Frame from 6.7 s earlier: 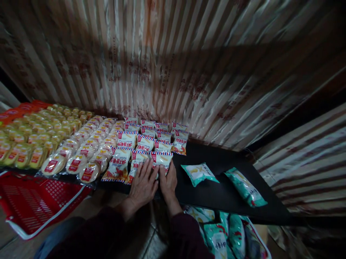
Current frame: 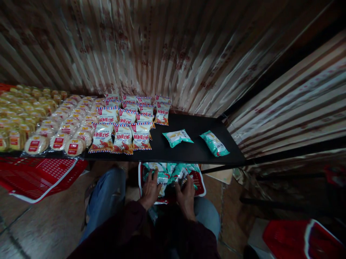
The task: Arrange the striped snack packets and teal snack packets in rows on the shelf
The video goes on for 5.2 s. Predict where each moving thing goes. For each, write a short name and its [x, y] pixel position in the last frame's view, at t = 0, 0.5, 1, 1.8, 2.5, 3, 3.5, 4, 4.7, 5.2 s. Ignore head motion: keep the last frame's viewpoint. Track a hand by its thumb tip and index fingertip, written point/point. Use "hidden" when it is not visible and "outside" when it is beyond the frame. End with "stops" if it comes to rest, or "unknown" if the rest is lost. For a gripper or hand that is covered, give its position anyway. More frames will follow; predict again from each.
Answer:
left hand: [159, 185]/[156, 170] [155, 180]/[158, 171] [153, 177]/[153, 174] [155, 172]/[156, 171] [157, 171]/[158, 170] [159, 170]/[159, 168] [157, 170]/[158, 169] [157, 174]/[157, 172] [155, 171]/[154, 169] [154, 170]/[155, 169]
right hand: [180, 182]/[188, 174] [172, 176]/[177, 168] [173, 174]/[177, 166] [172, 172]/[178, 165] [174, 171]/[179, 164] stops

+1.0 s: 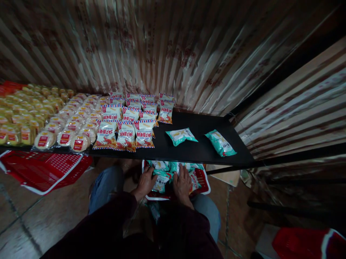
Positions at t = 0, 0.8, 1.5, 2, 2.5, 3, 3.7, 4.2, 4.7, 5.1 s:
red shopping basket of snacks: [175, 179] [175, 179] [175, 179] [175, 179] [175, 179] [175, 179] [175, 179] [175, 179] [160, 178] [159, 179]
teal snack packet: [161, 182] [163, 175] [166, 177] [166, 178] [166, 178] [165, 178] [162, 178] [162, 179] [151, 177] [150, 177]
left hand: [155, 175]/[156, 172] [158, 171]/[159, 170] [159, 169]/[161, 169] [162, 169]/[162, 167] [160, 169]/[161, 168] [160, 172]/[160, 171] [157, 169]/[157, 168] [157, 168]/[157, 168] [145, 168]/[146, 167] [145, 169]/[146, 168]
right hand: [177, 173]/[180, 165] [175, 171]/[181, 165] [178, 171]/[182, 164] [177, 171]/[181, 163] [177, 171]/[181, 163] [178, 170]/[181, 162] [178, 170]/[181, 162] [178, 170]/[181, 162] [168, 174]/[171, 165] [168, 173]/[171, 164]

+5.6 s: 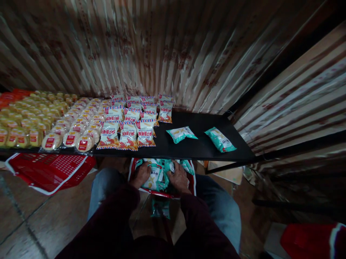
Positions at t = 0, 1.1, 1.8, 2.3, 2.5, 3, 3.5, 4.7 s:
red shopping basket of snacks: [162, 178] [152, 186] [162, 193] stops
striped snack packet: hidden hidden hidden [142, 197] [142, 197] [142, 197] [144, 187] [148, 200]
teal snack packet: [155, 176] [145, 194] [154, 196] [154, 193] [159, 181] [164, 171] [178, 177] [173, 180]
left hand: [148, 167]/[150, 165] [138, 181]/[141, 180] [146, 182]/[149, 181] [149, 173]/[152, 177] [151, 164]/[153, 169] [158, 156]/[159, 158] [150, 176]/[152, 175] [145, 197]/[149, 191]
right hand: [170, 171]/[172, 162] [163, 187]/[163, 174] [171, 191]/[170, 177] [169, 177]/[164, 173] [171, 172]/[162, 172] [167, 168]/[163, 162] [178, 173]/[174, 168] [185, 170]/[183, 169]

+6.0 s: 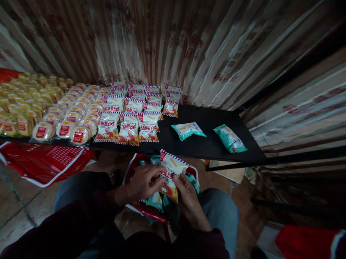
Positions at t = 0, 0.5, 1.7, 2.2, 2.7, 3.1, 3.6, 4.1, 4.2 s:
striped snack packet: [170, 175] [181, 152] [190, 127] [191, 126] [196, 123] [198, 121] [188, 114] stops
left hand: [164, 180]/[165, 172] [176, 143]/[174, 143] [182, 123]/[181, 119] [176, 119]/[177, 115] [181, 122]/[182, 113] [192, 128]/[190, 116] [196, 126]/[179, 112] [189, 116]/[179, 112] [188, 115]/[179, 112]
right hand: [173, 175]/[170, 167] [186, 156]/[180, 143] [198, 121]/[188, 125] [199, 119]/[187, 122] [202, 119]/[193, 122] [208, 118]/[195, 121] [193, 124]/[192, 116] [192, 123]/[195, 115] [192, 122]/[196, 115]

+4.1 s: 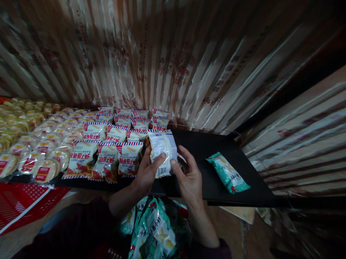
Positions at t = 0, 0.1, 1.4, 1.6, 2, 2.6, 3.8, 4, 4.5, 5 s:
striped snack packet: [163, 153] [163, 153] [170, 149] [170, 146] [177, 145] [168, 149] [161, 137] stops
left hand: [166, 153]/[160, 144] [166, 153]/[160, 144] [159, 147]/[162, 141] [164, 153]/[164, 141] [165, 158]/[166, 143] [160, 162]/[162, 146] [157, 161]/[156, 142] stops
right hand: [173, 160]/[178, 148] [173, 159]/[179, 147] [175, 160]/[178, 146] [167, 164]/[179, 144] [178, 157]/[180, 148] [170, 159]/[169, 156] [165, 145]/[167, 140] [165, 145]/[166, 141] [165, 141]/[167, 138] [163, 140]/[165, 137]

